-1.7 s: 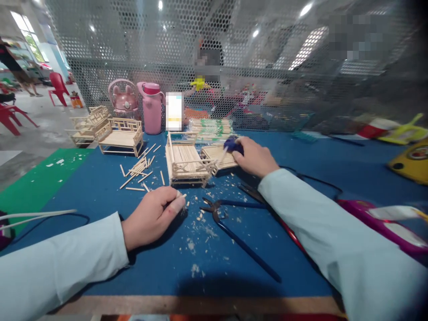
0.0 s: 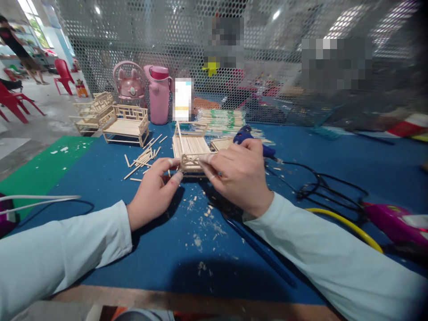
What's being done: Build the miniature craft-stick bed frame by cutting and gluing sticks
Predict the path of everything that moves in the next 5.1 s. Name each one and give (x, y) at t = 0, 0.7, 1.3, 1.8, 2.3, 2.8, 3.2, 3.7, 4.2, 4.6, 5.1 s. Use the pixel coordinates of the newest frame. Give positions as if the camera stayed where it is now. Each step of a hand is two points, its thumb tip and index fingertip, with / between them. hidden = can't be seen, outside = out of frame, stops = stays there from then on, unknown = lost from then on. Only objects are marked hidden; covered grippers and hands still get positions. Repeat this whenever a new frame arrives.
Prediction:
left hand: (180, 173)/(185, 165) (180, 174)/(184, 165) (181, 176)/(182, 162) (182, 177)/(179, 160) (182, 178)/(179, 160) (181, 177)/(178, 159) (181, 177)/(179, 163) (169, 169)/(172, 149) (180, 173)/(180, 161) (182, 168)/(182, 163) (181, 169)/(183, 164)
right hand: (203, 160)/(205, 167) (204, 159)/(204, 165) (203, 161)/(203, 165) (205, 160)/(205, 164) (208, 164)/(207, 169) (213, 166)/(206, 162) (276, 145)/(277, 135) (204, 183)/(194, 174) (201, 184)/(196, 162) stops

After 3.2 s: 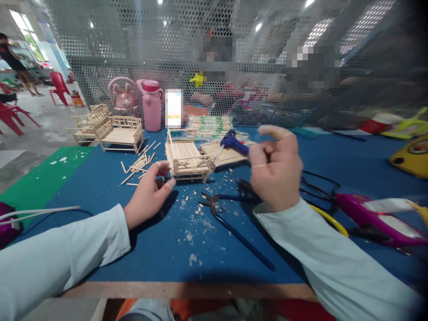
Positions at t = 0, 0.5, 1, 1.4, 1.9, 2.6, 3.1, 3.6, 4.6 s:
unfinished craft-stick bed frame: (188, 160) (188, 160) (188, 160) (188, 160) (188, 160) (188, 155) (188, 153) (192, 158) (182, 149)
left hand: (174, 180)/(172, 167) (163, 173)/(164, 155) (173, 176)/(173, 165) (175, 172)/(175, 167) (174, 172)/(175, 168) (175, 172)/(175, 164) (173, 165)/(169, 157) (179, 168)/(171, 160) (174, 158)/(169, 153)
right hand: (251, 148)/(251, 139) (195, 184)/(186, 176) (192, 185)/(187, 165) (191, 187)/(184, 165) (191, 187)/(184, 165) (210, 169)/(209, 158) (206, 168)/(202, 156) (212, 167)/(208, 153) (257, 141)/(259, 136)

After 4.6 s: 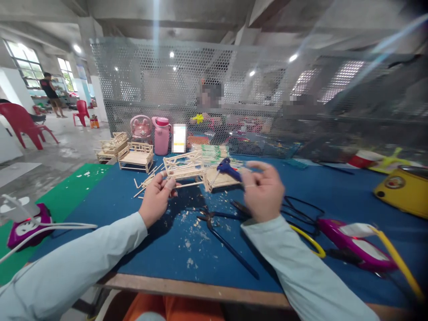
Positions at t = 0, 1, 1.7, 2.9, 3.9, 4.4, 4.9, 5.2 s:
unfinished craft-stick bed frame: (185, 171) (194, 191) (180, 181) (188, 178) (189, 179) stops
blue-handled cutting pliers: (210, 218) (210, 218) hidden (211, 220) (225, 201) stops
left hand: (179, 178)/(175, 174) (172, 176)/(174, 169) (167, 175)/(170, 177) (181, 191)/(177, 185) (185, 202)/(183, 195) (186, 202)/(184, 196) (188, 207)/(185, 194) (182, 201)/(181, 193)
right hand: (242, 170)/(244, 166) (210, 192)/(206, 187) (200, 208)/(195, 204) (215, 233)/(212, 220) (234, 191)/(232, 194) (225, 184)/(225, 185) (234, 186)/(230, 179) (227, 188)/(224, 185)

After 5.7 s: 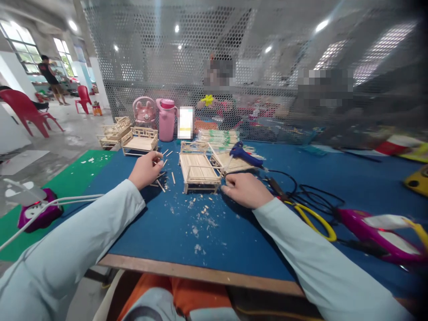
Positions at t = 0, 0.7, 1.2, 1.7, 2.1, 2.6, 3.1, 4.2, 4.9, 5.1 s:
unfinished craft-stick bed frame: (199, 169) (199, 169) (199, 169) (199, 169) (199, 169) (199, 169) (199, 169) (199, 169) (201, 160) (201, 160)
blue-handled cutting pliers: (229, 193) (229, 193) (236, 189) (240, 169) (246, 140) (222, 170) (225, 170) (239, 159) (236, 155) (237, 157)
left hand: (162, 163)/(163, 160) (152, 169)/(150, 170) (183, 176)/(182, 176) (194, 185)/(192, 185) (186, 180)/(188, 164) (198, 189)/(198, 202) (204, 189)/(208, 199) (160, 171)/(164, 170) (173, 178)/(178, 180) (167, 171)/(174, 168)
right hand: (225, 186)/(232, 190) (256, 195)/(260, 197) (249, 208)/(250, 212) unknown

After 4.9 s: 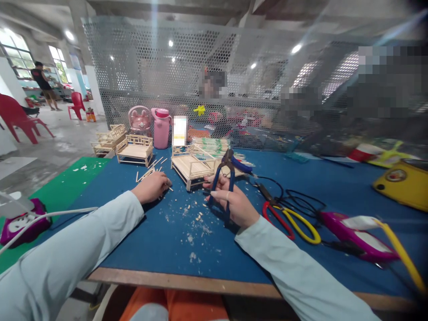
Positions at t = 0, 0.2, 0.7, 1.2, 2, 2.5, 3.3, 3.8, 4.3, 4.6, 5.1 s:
blue-handled cutting pliers: (227, 163) (227, 164) (221, 169) (202, 191) (201, 194) (204, 195) (201, 202) (197, 197) (196, 196) (196, 194) (208, 191)
short wooden stick: hidden hidden (171, 172) (185, 184) (189, 188) (192, 189) (191, 189) (191, 186) (190, 186) (190, 186) (180, 183)
left hand: (167, 185)/(172, 187) (162, 178)/(168, 174) (167, 175)/(169, 179) (194, 185)/(188, 192) (196, 192)/(192, 198) (194, 191)/(189, 202) (194, 189)/(185, 209) (193, 188)/(180, 204) (192, 185)/(181, 204) (192, 188)/(185, 201) (184, 181)/(182, 193)
right hand: (210, 193)/(209, 180) (211, 191)/(211, 181) (212, 197)/(210, 183) (214, 210)/(203, 189) (216, 212)/(201, 195) (218, 211)/(203, 194) (211, 215)/(198, 199) (208, 213)/(201, 192) (208, 210)/(204, 191) (210, 211)/(198, 196) (217, 207)/(201, 192)

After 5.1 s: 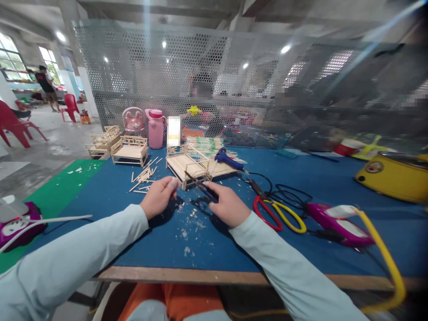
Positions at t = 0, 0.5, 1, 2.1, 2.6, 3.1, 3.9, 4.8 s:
blue-handled cutting pliers: (202, 188) (192, 195) (207, 178) (210, 168) (195, 184) (195, 185) (194, 186) (192, 196)
short wooden stick: (175, 181) (172, 179) (182, 184) (184, 180) (184, 180) (184, 180) (184, 184) (184, 185)
left hand: (178, 179)/(177, 191) (176, 181)/(178, 183) (184, 190)/(177, 200) (192, 182)/(186, 189) (191, 182)/(184, 188) (192, 183)/(184, 189) (192, 186)/(184, 192) (186, 185)/(173, 202)
right hand: (211, 203)/(196, 189) (216, 208)/(205, 185) (209, 195)/(203, 183) (198, 188)/(198, 183) (213, 204)/(199, 183) (213, 204)/(198, 183) (212, 204)/(197, 186) (204, 206)/(193, 189)

